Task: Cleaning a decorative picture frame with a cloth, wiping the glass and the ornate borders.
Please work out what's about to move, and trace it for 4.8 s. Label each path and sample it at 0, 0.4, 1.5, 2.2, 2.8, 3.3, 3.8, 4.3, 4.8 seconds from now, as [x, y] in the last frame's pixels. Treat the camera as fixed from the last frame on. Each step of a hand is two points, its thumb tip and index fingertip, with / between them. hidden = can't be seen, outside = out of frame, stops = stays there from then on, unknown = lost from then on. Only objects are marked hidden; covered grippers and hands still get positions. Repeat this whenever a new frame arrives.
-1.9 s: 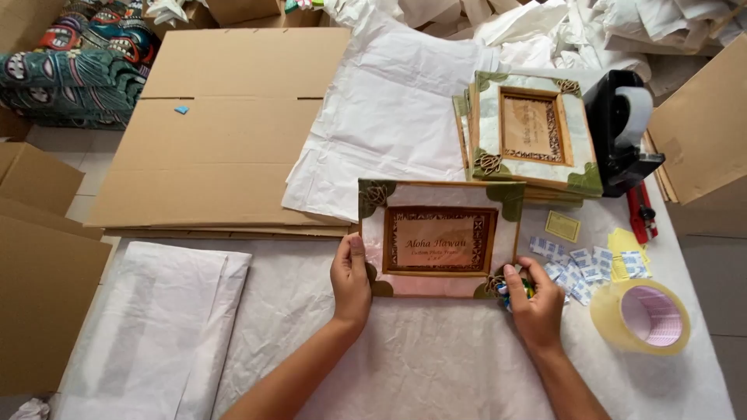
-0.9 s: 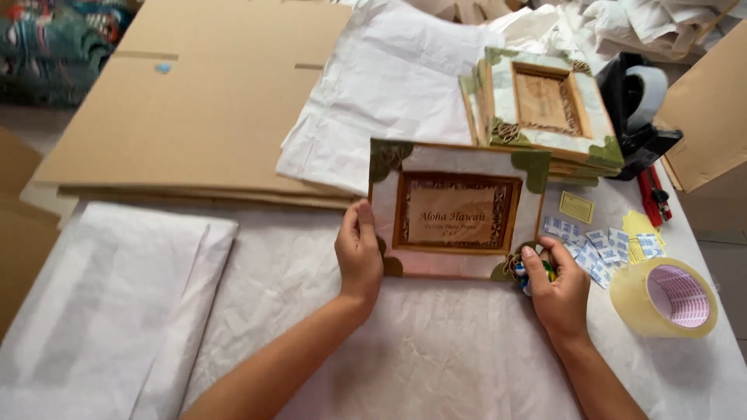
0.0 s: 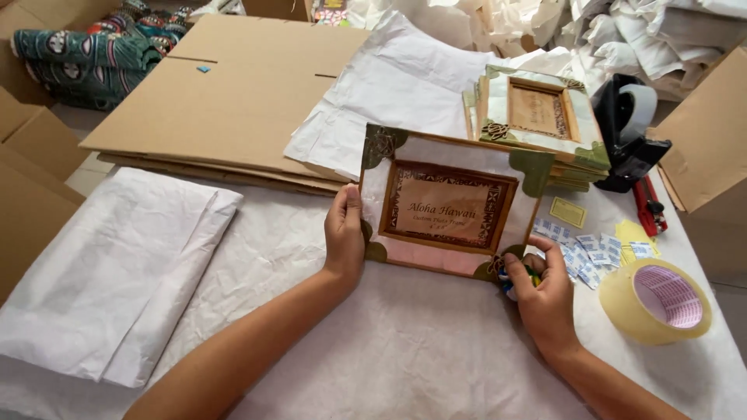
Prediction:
blue and green patterned cloth: [517, 273] [519, 282] [527, 199] [539, 175] [548, 178] [537, 182] [527, 220] [549, 178] [577, 178]
left hand: [351, 188]/[362, 212] [359, 191]/[365, 212] [363, 187]/[372, 215] [365, 186]/[374, 216] [365, 182]/[374, 212] [366, 182]/[375, 213] [363, 189]/[369, 217] stops
right hand: [510, 256]/[521, 243] [512, 265]/[527, 247] [526, 223]/[520, 221] [541, 207]/[523, 197] [563, 189]/[558, 170] [532, 211]/[516, 201] [518, 238]/[513, 240] [549, 184]/[547, 165] [597, 163]/[596, 155]

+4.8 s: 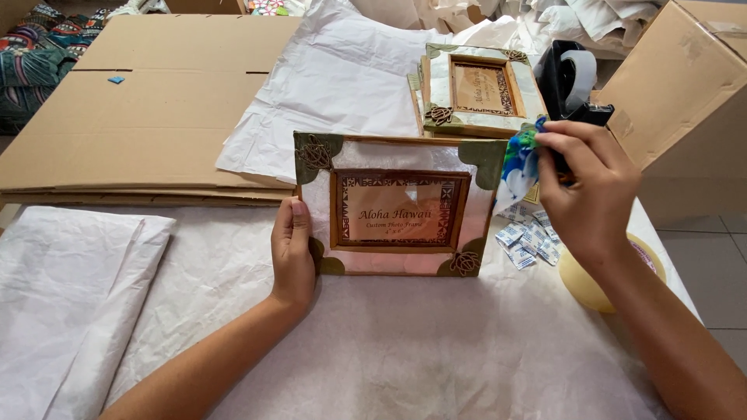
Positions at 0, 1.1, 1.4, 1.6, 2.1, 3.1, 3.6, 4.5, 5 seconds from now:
blue and green patterned cloth: [521, 161] [509, 175] [535, 161] [490, 169] [482, 170] [477, 175] [484, 188] [512, 161] [491, 166]
left hand: [299, 203]/[306, 228] [304, 192]/[323, 223] [302, 203]/[318, 224] [298, 203]/[317, 223] [296, 205]/[316, 222] [300, 204]/[315, 231] stops
right hand: [539, 143]/[536, 134] [493, 170]/[486, 144] [537, 162]/[531, 122] [447, 215]/[437, 171] [477, 191]/[480, 143] [480, 189]/[475, 142] [478, 197]/[488, 179] [522, 167]/[525, 169] [501, 182]/[486, 180]

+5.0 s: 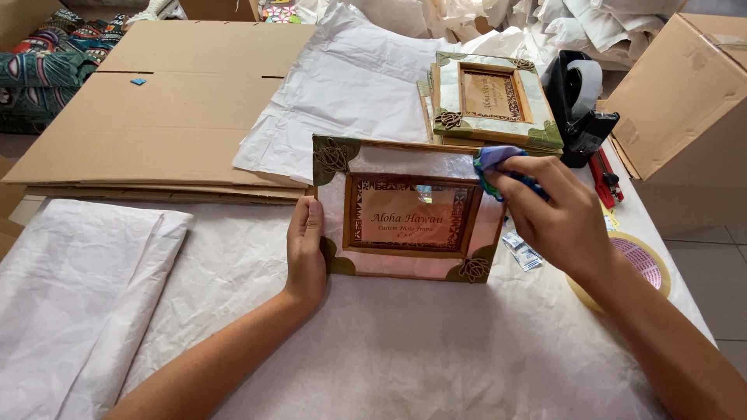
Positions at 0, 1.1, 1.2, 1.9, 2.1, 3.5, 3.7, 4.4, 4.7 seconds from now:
blue and green patterned cloth: [500, 167] [501, 160] [507, 158] [497, 168] [499, 169] [499, 176] [510, 168] [491, 149] [492, 158]
right hand: [509, 182]/[495, 180] [506, 175]/[495, 173] [513, 170]/[504, 165] [483, 194]/[467, 174] [485, 190]/[481, 159] [501, 183]/[489, 169] [523, 173]/[504, 158] [482, 189]/[463, 167] [505, 177]/[485, 150]

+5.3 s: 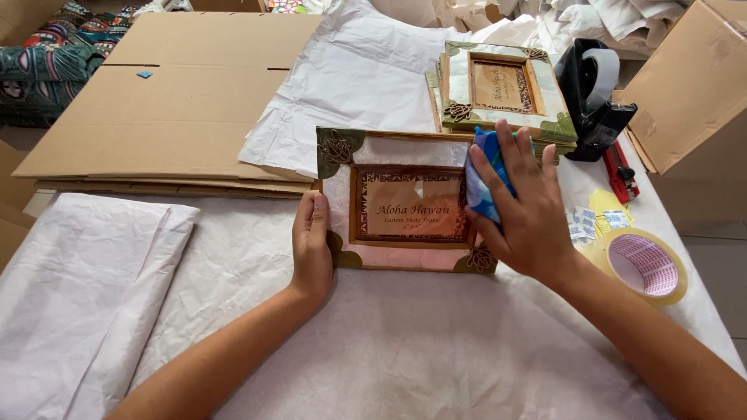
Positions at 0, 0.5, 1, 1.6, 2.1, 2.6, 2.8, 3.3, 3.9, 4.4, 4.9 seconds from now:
Aloha Hawaii picture frame with green corners: [416, 205] [417, 206] [394, 274] [378, 292] [384, 293] [383, 292] [384, 298] [388, 306] [388, 305] [386, 299] [387, 299]
blue and green patterned cloth: [487, 173] [508, 159] [477, 218] [443, 216] [445, 244] [453, 229] [472, 215] [453, 232] [436, 268] [447, 255] [437, 274]
left hand: [317, 194]/[331, 221] [317, 195]/[332, 221] [287, 228]/[325, 212] [278, 236]/[292, 227] [277, 241]/[279, 237] [279, 240]/[279, 236] [280, 243]/[279, 237] stops
right hand: [466, 208]/[470, 151] [502, 182]/[518, 130] [480, 237]/[479, 189] [446, 280]/[425, 235] [449, 285]/[431, 241] [466, 249]/[454, 209] [486, 244]/[481, 199] [461, 256]/[454, 204] [438, 308]/[414, 270] [451, 270]/[433, 225] [434, 320]/[404, 276]

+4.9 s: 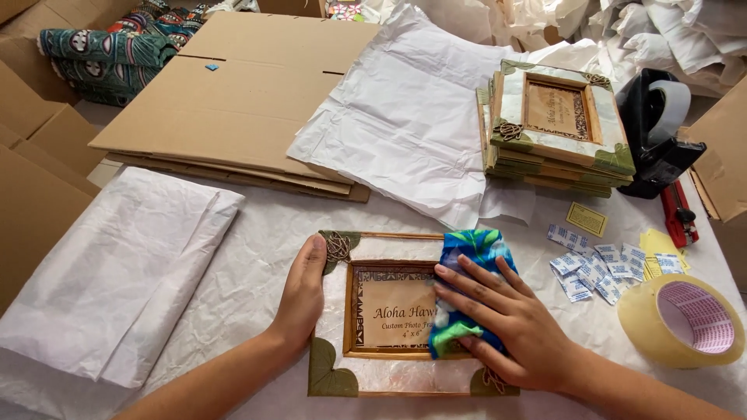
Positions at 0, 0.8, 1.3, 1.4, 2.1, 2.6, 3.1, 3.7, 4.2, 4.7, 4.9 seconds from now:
blue and green patterned cloth: [470, 292] [489, 278] [466, 317] [467, 311] [479, 271] [488, 254] [470, 283] [454, 310] [451, 291] [462, 301] [461, 299]
left hand: [320, 242]/[316, 236] [316, 241]/[315, 235] [318, 242]/[314, 235] [319, 242]/[313, 235] [318, 241]/[313, 234] [318, 241]/[314, 236] [319, 240]/[316, 235] [332, 238]/[345, 234] [335, 241]/[320, 238] stops
right hand: [462, 338]/[436, 288] [493, 312]/[485, 263] [462, 384]/[420, 352] [467, 376]/[423, 340] [470, 307]/[471, 242] [502, 296]/[491, 262] [489, 300]/[469, 295] [462, 342]/[426, 309] [467, 309]/[440, 268] [476, 315]/[455, 304] [478, 305]/[462, 310]

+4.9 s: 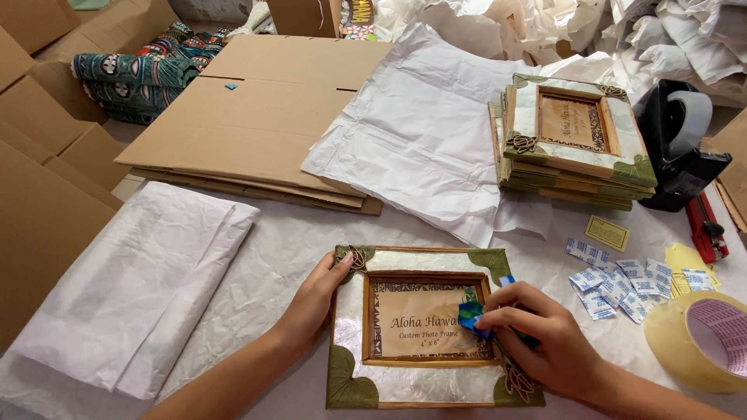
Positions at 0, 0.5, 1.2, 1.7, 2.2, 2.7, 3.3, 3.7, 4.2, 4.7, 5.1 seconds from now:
blue and green patterned cloth: [479, 315] [498, 296] [495, 310] [502, 294] [493, 303] [503, 289] [511, 277] [503, 273] [509, 266] [513, 263] [498, 269]
left hand: [350, 255]/[339, 251] [351, 256]/[336, 252] [350, 256]/[361, 250] [350, 255]/[339, 250] [351, 256]/[336, 252] [354, 255]/[370, 253] stops
right hand: [497, 322]/[479, 327] [512, 296]/[497, 293] [515, 318]/[494, 315] [515, 295]/[501, 295] [508, 303]/[494, 304] [517, 288]/[503, 284] [528, 279]/[512, 266] [507, 295]/[493, 272] [512, 284]/[504, 261] [517, 277]/[509, 256] [507, 295]/[495, 270]

